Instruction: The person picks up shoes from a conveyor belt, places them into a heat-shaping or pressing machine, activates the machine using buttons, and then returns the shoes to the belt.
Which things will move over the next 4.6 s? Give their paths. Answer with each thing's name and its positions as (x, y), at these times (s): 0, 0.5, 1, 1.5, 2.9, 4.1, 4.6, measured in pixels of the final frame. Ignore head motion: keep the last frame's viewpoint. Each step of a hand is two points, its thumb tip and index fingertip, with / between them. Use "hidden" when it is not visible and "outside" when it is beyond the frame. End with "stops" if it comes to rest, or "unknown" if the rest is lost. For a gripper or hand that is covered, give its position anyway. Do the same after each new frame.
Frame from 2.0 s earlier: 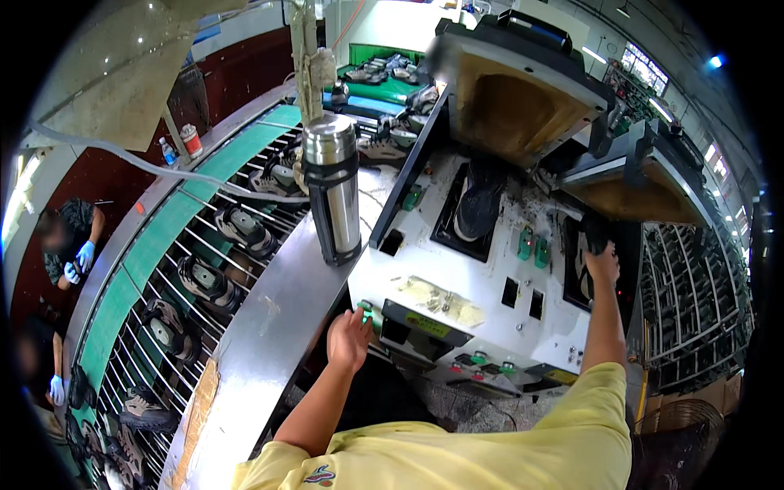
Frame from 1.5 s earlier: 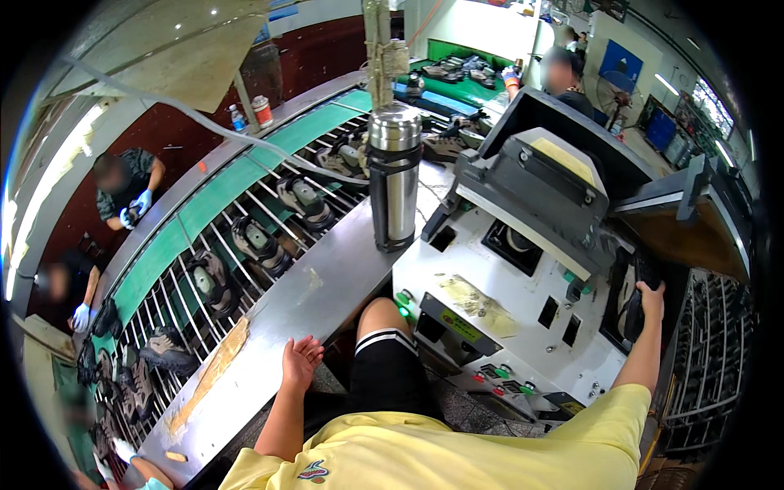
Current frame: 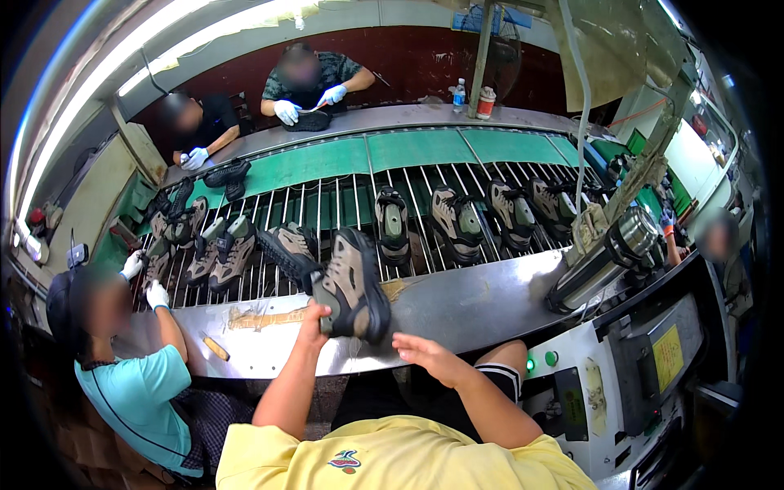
brown and black hiking shoe: (352, 289) (353, 234) (360, 234) stops
brown and black hiking shoe: (289, 254) (289, 254) (295, 258) (291, 268) (485, 439) (673, 461) (665, 459)
left hand: (327, 310)/(331, 290) (361, 232)/(338, 215) (297, 253)/(277, 261) (269, 271)/(278, 269) (463, 394)/(476, 390) (427, 330)/(428, 331) (494, 383)/(494, 384)
right hand: (402, 354)/(394, 338) (487, 386)/(488, 382) (482, 381)/(484, 381) (479, 381)/(479, 380) (527, 448)/(512, 431) unknown

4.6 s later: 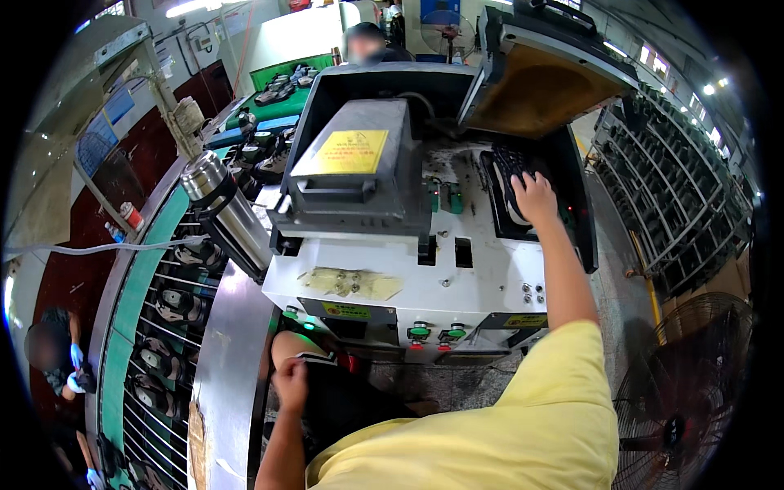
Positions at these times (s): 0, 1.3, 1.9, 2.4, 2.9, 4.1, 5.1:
brown and black hiking shoe: hidden (375, 184) (375, 162) (279, 303) outside (151, 434) (150, 426)
left hand: (299, 363)/(302, 362) (221, 460)/(225, 457) (225, 459)/(225, 455) (261, 434)/(239, 412) outside (178, 436)/(161, 449) (182, 432)/(161, 441)
right hand: (514, 180)/(526, 173) (361, 162)/(397, 133) (370, 173)/(421, 153) (315, 313)/(301, 305) outside (284, 304)/(277, 301) (286, 302)/(283, 297)

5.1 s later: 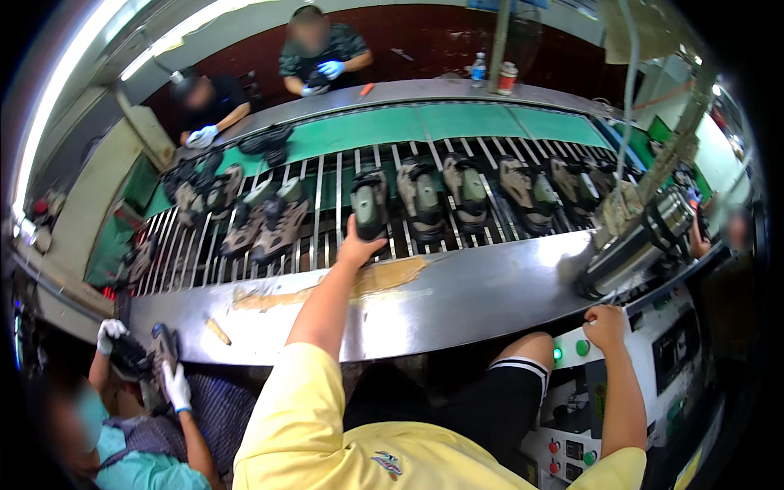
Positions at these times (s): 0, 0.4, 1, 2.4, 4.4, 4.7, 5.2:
brown and black hiking shoe: (369, 202) (455, 197) stops
brown and black hiking shoe: (317, 81) (317, 81) (317, 81) (414, 151) (639, 355) (686, 392) (689, 354)
left hand: (383, 242)/(351, 216) (379, 272)/(364, 257) (378, 272)/(367, 262) (428, 127)/(416, 138) (490, 325)/(496, 325) (452, 316)/(453, 320) (440, 321)/(441, 324)
right hand: (587, 325)/(589, 320) (589, 317)/(590, 314) (589, 316)/(590, 315) (581, 333)/(584, 328) (612, 370)/(605, 352) (672, 407)/(678, 396) (696, 334)/(702, 345)

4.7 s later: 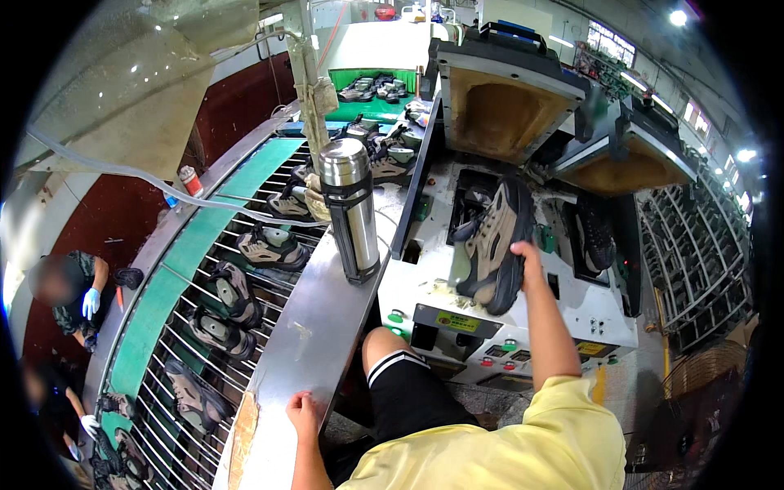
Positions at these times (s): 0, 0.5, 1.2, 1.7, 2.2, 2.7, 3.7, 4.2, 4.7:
brown and black hiking shoe: (594, 233) (594, 233) (594, 233) (586, 235) (609, 221) (576, 269) outside (184, 452) (178, 437)
brown and black hiking shoe: (494, 245) (486, 204) (479, 205) (479, 205) hidden hidden hidden hidden hidden
left hand: (307, 394)/(311, 395) (307, 403)/(310, 403) (366, 328)/(382, 322) (332, 380)/(344, 373) (303, 404)/(312, 394) (376, 415)/(374, 407) outside (197, 449)/(188, 462) (199, 441)/(184, 456)
right hand: (515, 246)/(512, 231) (480, 180)/(497, 175) (558, 243)/(574, 222) (583, 229)/(600, 208) (600, 232)/(623, 222) (582, 289)/(577, 276) (348, 365)/(340, 338) (364, 354)/(378, 320) (363, 357)/(374, 331)

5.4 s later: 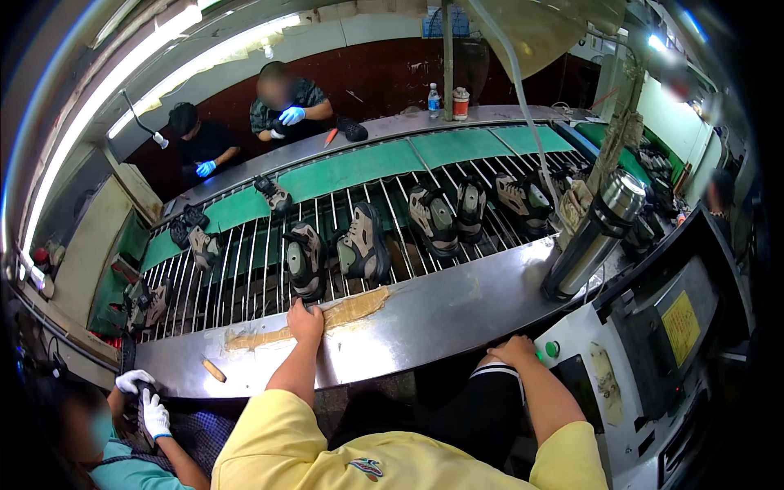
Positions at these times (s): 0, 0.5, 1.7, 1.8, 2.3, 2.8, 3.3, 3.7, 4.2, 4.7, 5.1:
brown and black hiking shoe: (661, 329) (661, 329) (661, 329) (661, 329) (661, 329) (661, 329) (661, 329) (661, 329) (677, 334) (675, 331) (674, 378)
left hand: (315, 307)/(300, 299) (312, 308)/(301, 301) (311, 308)/(308, 300) (309, 309)/(306, 305) stops
right hand: (490, 351)/(514, 341) (501, 348)/(512, 344) (501, 347)/(513, 345) (501, 347)/(513, 345) (499, 348)/(511, 346) (496, 349)/(510, 347) (499, 348)/(512, 344) (647, 327)/(655, 316) (678, 307)/(684, 311) (680, 316)/(706, 329) (655, 388)/(676, 398)

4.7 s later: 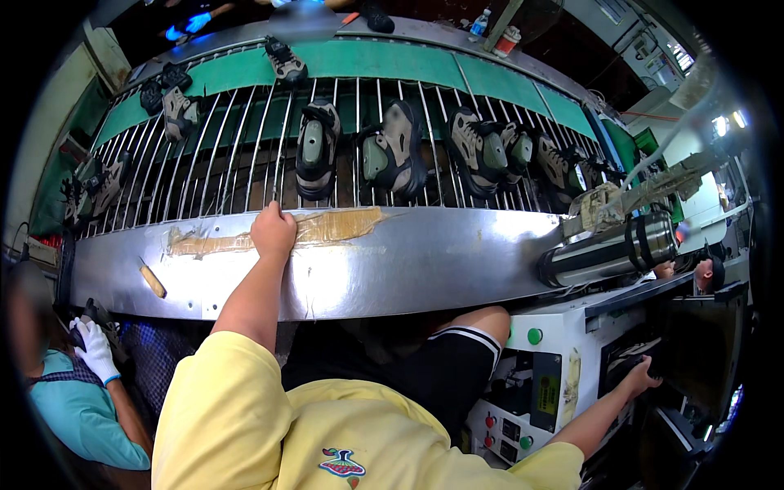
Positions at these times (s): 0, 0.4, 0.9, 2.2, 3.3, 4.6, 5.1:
brown and black hiking shoe: (635, 365) (622, 405) (549, 310) (255, 163) (270, 143) stops
left hand: (283, 213)/(279, 215) (284, 213)/(281, 214) (417, 355)/(418, 295) (263, 171)/(238, 170) (275, 227)/(258, 214) (269, 226)/(257, 222) (267, 227)/(254, 222)
right hand: (645, 356)/(657, 380) (607, 407)/(618, 424) (540, 375)/(554, 322) (536, 301)/(540, 292) (521, 302)/(527, 293) (519, 308)/(526, 299) (519, 309)/(524, 300)

